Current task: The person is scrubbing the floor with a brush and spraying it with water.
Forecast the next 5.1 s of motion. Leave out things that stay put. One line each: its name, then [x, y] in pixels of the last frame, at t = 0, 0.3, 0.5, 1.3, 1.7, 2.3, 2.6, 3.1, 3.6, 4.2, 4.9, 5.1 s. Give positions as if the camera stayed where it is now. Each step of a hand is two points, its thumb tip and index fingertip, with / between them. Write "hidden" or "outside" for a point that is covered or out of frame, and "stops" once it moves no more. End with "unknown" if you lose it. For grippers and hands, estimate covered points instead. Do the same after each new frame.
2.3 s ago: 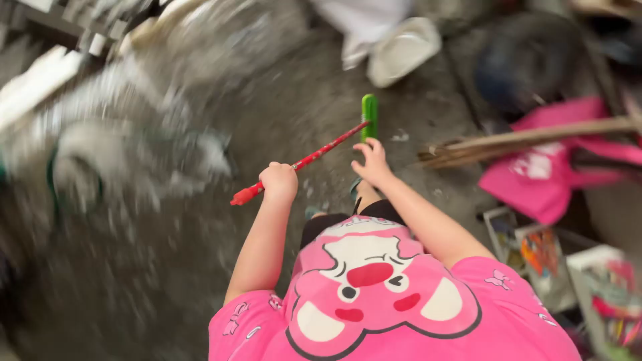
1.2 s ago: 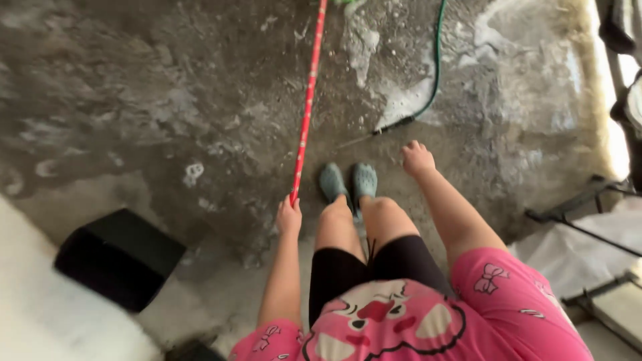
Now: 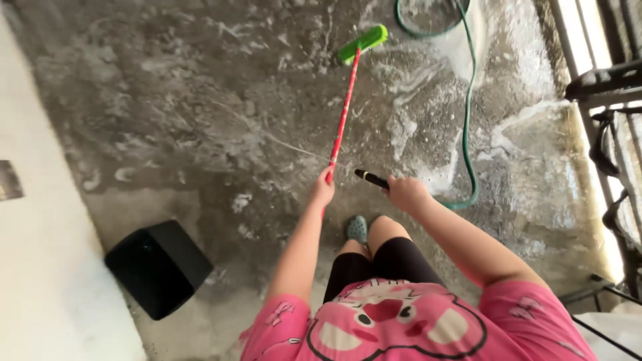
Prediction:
green scrub brush with long red handle: [345, 110] [316, 66] [304, 38] [156, 23] [132, 19] outside outside outside [64, 24] outside outside outside
green hose with black spray nozzle: [379, 182] [360, 146] [341, 107] outside outside outside outside outside outside outside outside outside
left hand: [332, 178]/[332, 165] [325, 125]/[327, 119] [312, 103]/[313, 93] [165, 101]/[157, 101] [136, 87]/[139, 92] [42, 67]/[40, 56] [18, 29]/[31, 27] [29, 66]/[37, 59] [26, 89]/[34, 81] outside outside outside
right hand: [382, 191]/[394, 186] [367, 154]/[381, 150] [349, 125]/[357, 123] outside outside outside outside outside outside outside outside outside

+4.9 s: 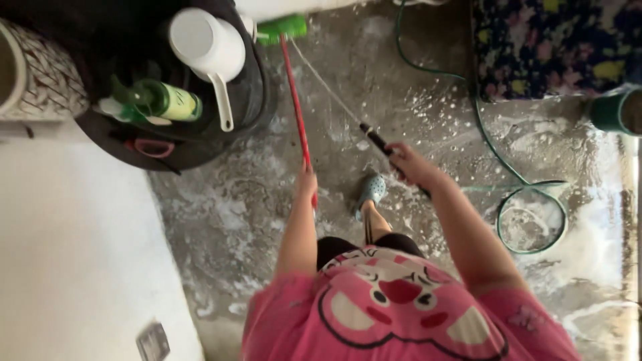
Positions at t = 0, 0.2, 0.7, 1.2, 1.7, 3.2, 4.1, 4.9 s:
green scrub brush with long red handle: [298, 108] [302, 121] [293, 94] [312, 91] [321, 80] [305, 75] [327, 93] [330, 103]
green hose with black spray nozzle: [382, 146] [396, 116] [395, 66] [416, 26] outside [422, 1] [438, 7] [447, 16]
left hand: [310, 169]/[305, 163] [311, 182]/[304, 172] [314, 163]/[306, 155] [334, 156]/[331, 157] [354, 140]/[344, 132] [326, 120]/[323, 113] [343, 154]/[340, 151] [353, 160]/[352, 165]
right hand: [389, 160]/[386, 151] [405, 127]/[401, 120] [411, 77]/[407, 74] [437, 27]/[429, 26] outside outside outside [469, 8]/[460, 5]

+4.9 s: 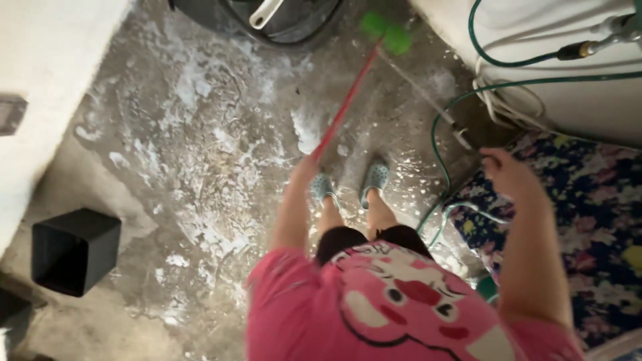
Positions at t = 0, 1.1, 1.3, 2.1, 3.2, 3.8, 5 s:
green scrub brush with long red handle: [347, 100] [343, 74] [350, 62] [336, 78] [309, 111] [329, 100] [202, 164]
green hose with black spray nozzle: [473, 146] [483, 150] [489, 124] [465, 148] [383, 180] [394, 168] [299, 96]
left hand: [317, 158]/[313, 160] [300, 139]/[303, 127] [321, 118]/[325, 107] [309, 138]/[308, 125] [266, 157]/[270, 153] [310, 148]/[311, 136] [207, 232]/[204, 222]
right hand: [489, 159]/[487, 149] [497, 171]/[497, 162] [502, 140]/[498, 131] [478, 164]/[472, 149] [397, 196]/[392, 183] [407, 184]/[402, 169] [311, 114]/[309, 96]

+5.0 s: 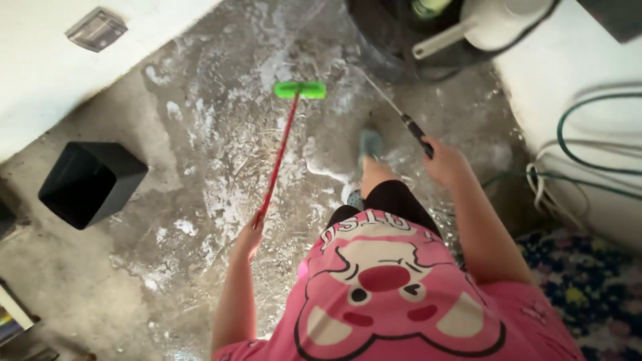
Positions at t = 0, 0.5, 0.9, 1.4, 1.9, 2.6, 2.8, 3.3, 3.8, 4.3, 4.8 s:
green scrub brush with long red handle: [281, 155] [253, 62] outside outside outside outside [226, 2] outside outside outside outside
green hose with black spray nozzle: [417, 135] [364, 37] [335, 6] [290, 6] outside outside outside outside outside outside outside
left hand: [263, 220]/[260, 209] [249, 139]/[245, 131] [202, 70]/[201, 55] outside outside [163, 24]/[177, 10] [165, 39]/[178, 23] [166, 36]/[176, 20] outside outside [146, 4]/[162, 2]
right hand: [425, 155]/[425, 138] [367, 59]/[368, 41] [334, 30]/[337, 14] [280, 26]/[290, 16] [265, 18]/[274, 9] outside outside outside outside outside outside

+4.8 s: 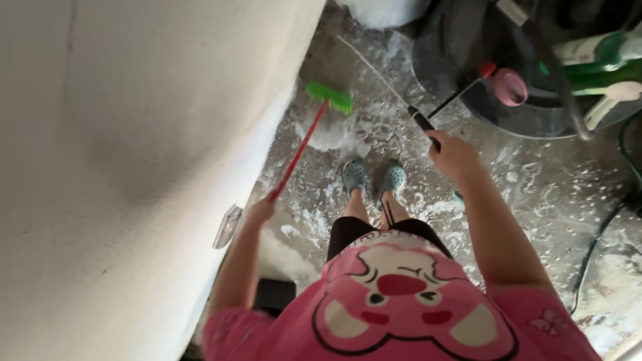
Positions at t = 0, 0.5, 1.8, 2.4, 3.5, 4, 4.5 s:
green scrub brush with long red handle: [299, 153] [311, 104] [324, 110] [311, 175] [376, 130] [344, 156] [358, 151]
green hose with black spray nozzle: [424, 125] [435, 139] [460, 146] [463, 148] [439, 203] [449, 219] [445, 231]
left hand: [273, 202]/[276, 188] [290, 138]/[292, 127] [295, 134]/[295, 132] [289, 210]/[291, 198] [374, 159]/[371, 150] [328, 190]/[326, 175] [341, 194]/[337, 181]
right hand: [431, 148]/[429, 133] [440, 164]/[439, 148] [464, 170]/[464, 154] [463, 168]/[466, 154] [434, 228]/[440, 213] [448, 246]/[451, 229] [446, 255]/[448, 240]

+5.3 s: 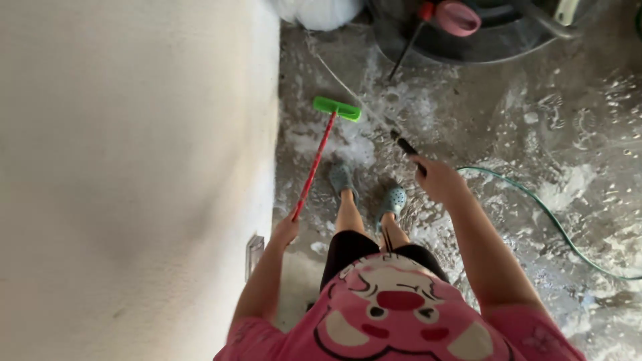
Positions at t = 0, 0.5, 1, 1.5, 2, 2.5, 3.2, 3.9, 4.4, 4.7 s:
green scrub brush with long red handle: [315, 165] [311, 109] [276, 133] [290, 117] [311, 157] [365, 165] [345, 176] [336, 157] [386, 224] [401, 192]
green hose with black spray nozzle: [409, 150] [384, 110] [374, 115] [378, 124] [445, 127] [487, 128] [450, 161] [453, 168] [490, 104] [491, 87]
left hand: [297, 215]/[295, 202] [288, 154]/[291, 145] [259, 180]/[258, 169] [283, 170]/[281, 156] [315, 220]/[309, 209] [364, 222]/[360, 205] [358, 230]/[355, 225] [357, 199]/[348, 190] [424, 289]/[417, 284] [454, 242]/[439, 239]
right hand: [418, 172]/[412, 158] [391, 136]/[392, 121] [382, 137]/[382, 124] [390, 147]/[387, 133] [465, 147]/[457, 133] [512, 146]/[500, 131] [476, 176]/[463, 161] [484, 185]/[465, 165] [522, 114]/[502, 102] [521, 95]/[501, 86]

